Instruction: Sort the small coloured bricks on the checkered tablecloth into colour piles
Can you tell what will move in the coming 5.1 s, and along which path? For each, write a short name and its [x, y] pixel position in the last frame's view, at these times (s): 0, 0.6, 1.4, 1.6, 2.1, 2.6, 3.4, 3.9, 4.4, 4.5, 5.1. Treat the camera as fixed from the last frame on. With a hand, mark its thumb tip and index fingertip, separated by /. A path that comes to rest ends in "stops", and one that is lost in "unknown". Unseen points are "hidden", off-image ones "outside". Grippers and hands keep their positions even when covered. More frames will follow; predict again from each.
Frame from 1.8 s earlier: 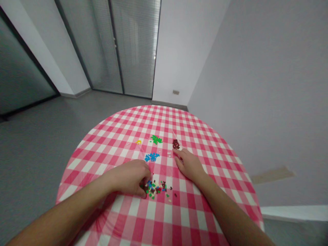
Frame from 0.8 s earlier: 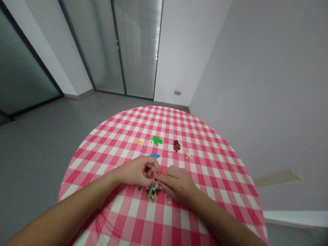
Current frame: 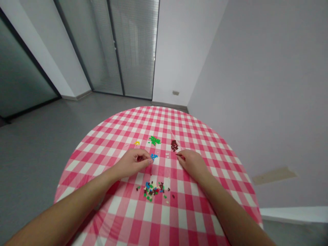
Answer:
small brown brick: [169, 189] [169, 189] [169, 189] [169, 189] [169, 189] [168, 187] [173, 160] [176, 150] [175, 149] hidden hidden
small beige brick: hidden hidden hidden hidden hidden hidden hidden hidden hidden [172, 153] [181, 150]
left hand: [152, 160]/[150, 164] [150, 157]/[147, 162] [151, 157]/[148, 162] [151, 159]/[148, 164] [152, 165]/[148, 170] [152, 164]/[149, 170] [151, 165]/[148, 171] [151, 167]/[148, 172] [152, 168]/[148, 173] [151, 167]/[149, 172] [152, 165]/[146, 171]
right hand: [178, 156]/[177, 158] [176, 160]/[175, 162] [177, 159]/[172, 159] [177, 159]/[172, 158] [175, 182]/[169, 183] [173, 185]/[167, 188] [175, 161]/[173, 162] [176, 153]/[176, 155] [176, 150]/[178, 153] [174, 153]/[173, 154] [182, 151]/[179, 152]

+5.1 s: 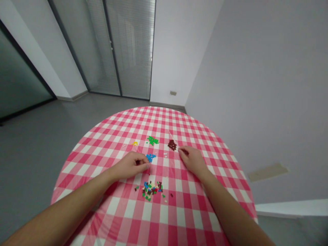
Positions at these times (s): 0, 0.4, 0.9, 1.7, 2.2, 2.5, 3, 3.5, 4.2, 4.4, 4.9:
small brown brick: [172, 195] [172, 195] [172, 195] [172, 195] [172, 195] [172, 195] [172, 195] [172, 195] [168, 195] [169, 175] [172, 159]
small beige brick: [179, 149] [184, 155] [184, 154] hidden hidden hidden hidden hidden hidden hidden hidden
small beige brick: hidden hidden hidden hidden [177, 157] [186, 152] [185, 154] [183, 153] [183, 153] [183, 153] hidden
left hand: [150, 165]/[144, 171] [150, 164]/[145, 170] [150, 164]/[146, 169] [149, 166]/[147, 171] [149, 165]/[147, 170] [149, 165]/[147, 170] [149, 166]/[146, 171] [148, 184]/[147, 186] [136, 195]/[135, 193] stops
right hand: [179, 151]/[176, 151] [187, 155]/[186, 160] [191, 159]/[186, 159] unknown

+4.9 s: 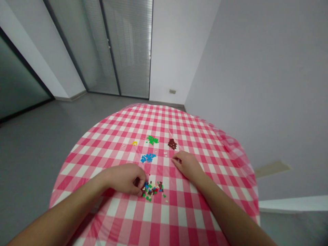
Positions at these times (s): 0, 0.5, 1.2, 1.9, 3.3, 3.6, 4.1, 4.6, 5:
small brown brick: hidden hidden hidden [161, 182] [160, 182] [166, 168] [175, 152] [174, 148] hidden
left hand: [138, 193]/[136, 192] [135, 189]/[134, 190] [136, 189]/[134, 190] [137, 189]/[134, 189] [139, 193]/[133, 188] [136, 197]/[134, 190] [134, 192]/[134, 190] [136, 187]/[135, 187] [136, 184]/[138, 185]
right hand: [173, 159]/[173, 162] [176, 158]/[176, 160] [173, 159]/[173, 161] [178, 159]/[177, 162] [167, 182]/[158, 184] [170, 169]/[165, 171] [177, 154]/[175, 154] [177, 155]/[173, 150] [176, 156]/[172, 152]

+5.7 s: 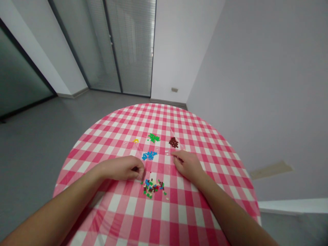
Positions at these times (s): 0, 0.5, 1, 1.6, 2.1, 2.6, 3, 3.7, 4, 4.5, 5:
small brown brick: [142, 178] [156, 171] [158, 168] [177, 152] [176, 154] [176, 153] [178, 156] [174, 146] hidden hidden hidden
small brown brick: hidden hidden hidden hidden hidden hidden hidden hidden [160, 183] [161, 183] [165, 168]
left hand: [139, 177]/[139, 182] [155, 173]/[152, 172] [156, 170]/[153, 170] [155, 168]/[153, 169] [154, 169]/[152, 169] [154, 169]/[151, 169] [153, 168]/[149, 168] [151, 168]/[152, 171] [151, 176]/[152, 178] [153, 178]/[153, 182] [153, 177]/[153, 181]
right hand: [175, 157]/[170, 154] [156, 175]/[157, 175] [162, 169]/[160, 169] [179, 153]/[176, 153] [178, 154]/[175, 155] [178, 153]/[176, 154] [181, 156]/[179, 157] [178, 153]/[174, 149] [163, 182]/[159, 184] [166, 184]/[161, 187] [171, 169]/[166, 169]

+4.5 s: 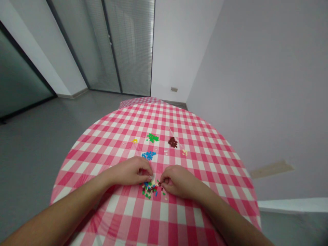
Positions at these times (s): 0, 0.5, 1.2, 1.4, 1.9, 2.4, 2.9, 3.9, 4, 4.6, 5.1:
small brown brick: [160, 183] [164, 168] [174, 149] [175, 148] [175, 148] [176, 148] [174, 148] hidden hidden hidden hidden
small brown brick: hidden hidden hidden hidden hidden hidden hidden [161, 175] [173, 155] [176, 152] [176, 153]
left hand: [152, 179]/[152, 182] [152, 178]/[152, 182] [152, 177]/[151, 182] [152, 177]/[150, 183] [150, 176]/[150, 182] [149, 176]/[150, 182] [150, 176]/[150, 182] [149, 177]/[154, 184] [149, 179]/[153, 186] [148, 177]/[150, 181] [145, 176]/[148, 176]
right hand: [165, 184]/[160, 187] [170, 169]/[166, 169] [177, 152]/[176, 153] [177, 150]/[175, 151] [177, 150]/[176, 152] [177, 150]/[177, 153] [175, 150]/[175, 152] [164, 173]/[161, 176] [174, 157]/[171, 159] [178, 153]/[175, 153] [178, 154]/[175, 154]

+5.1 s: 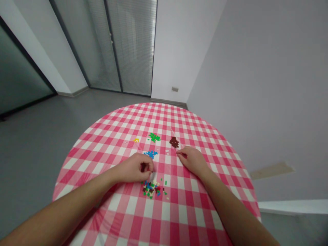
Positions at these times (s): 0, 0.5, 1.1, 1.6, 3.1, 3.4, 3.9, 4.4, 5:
small brown brick: [152, 173] [153, 168] [155, 161] [157, 169] [177, 151] [176, 148] [176, 146] hidden hidden
left hand: [146, 176]/[149, 175] [150, 170]/[151, 166] [152, 162]/[155, 164] [155, 170]/[156, 165] [154, 168]/[156, 171] [153, 168]/[156, 171] [147, 177]/[149, 181] [142, 186]/[145, 189] [146, 183]/[146, 187]
right hand: [179, 154]/[176, 154] [179, 149]/[179, 149] [179, 151]/[176, 150] [159, 171]/[155, 170] [178, 153]/[178, 155] [179, 152]/[177, 151] [180, 153]/[176, 149] [166, 181]/[159, 184] [170, 184]/[168, 184]

